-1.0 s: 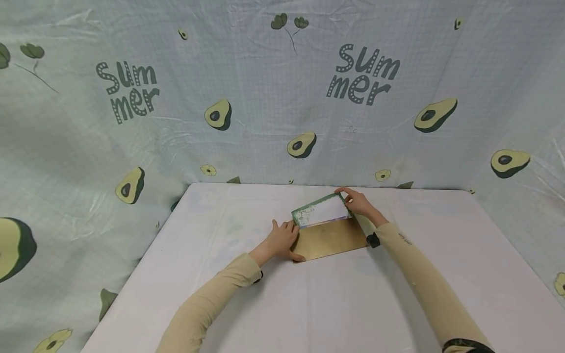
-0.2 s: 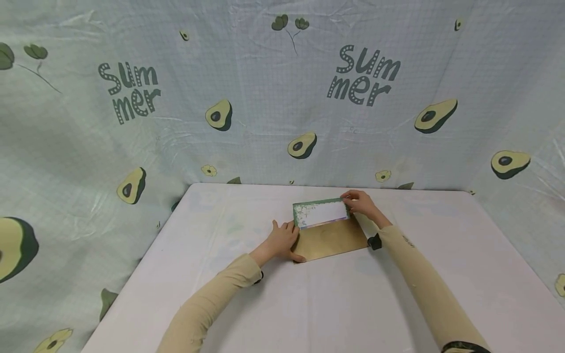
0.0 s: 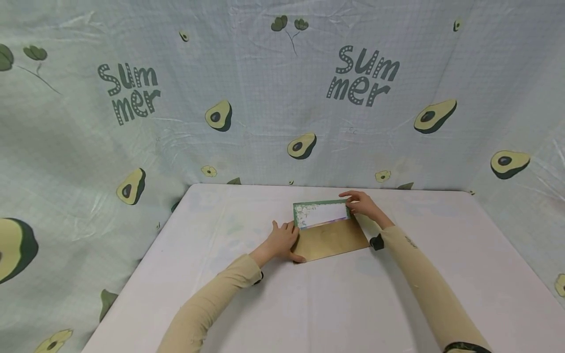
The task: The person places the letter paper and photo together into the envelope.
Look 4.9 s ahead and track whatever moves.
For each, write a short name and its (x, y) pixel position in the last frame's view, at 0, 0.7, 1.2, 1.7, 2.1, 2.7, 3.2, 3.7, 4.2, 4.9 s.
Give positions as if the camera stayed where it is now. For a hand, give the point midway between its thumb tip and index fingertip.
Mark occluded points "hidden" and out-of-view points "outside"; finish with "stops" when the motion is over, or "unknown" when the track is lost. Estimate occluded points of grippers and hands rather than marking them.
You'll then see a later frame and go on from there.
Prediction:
green-bordered letter paper with photo: (321, 214) (322, 220) (323, 222) (322, 223) (321, 223) (317, 225) (313, 225) stops
right hand: (339, 200) (338, 210) (338, 213) (334, 212) (331, 214) (320, 218) (312, 222) (316, 224) stops

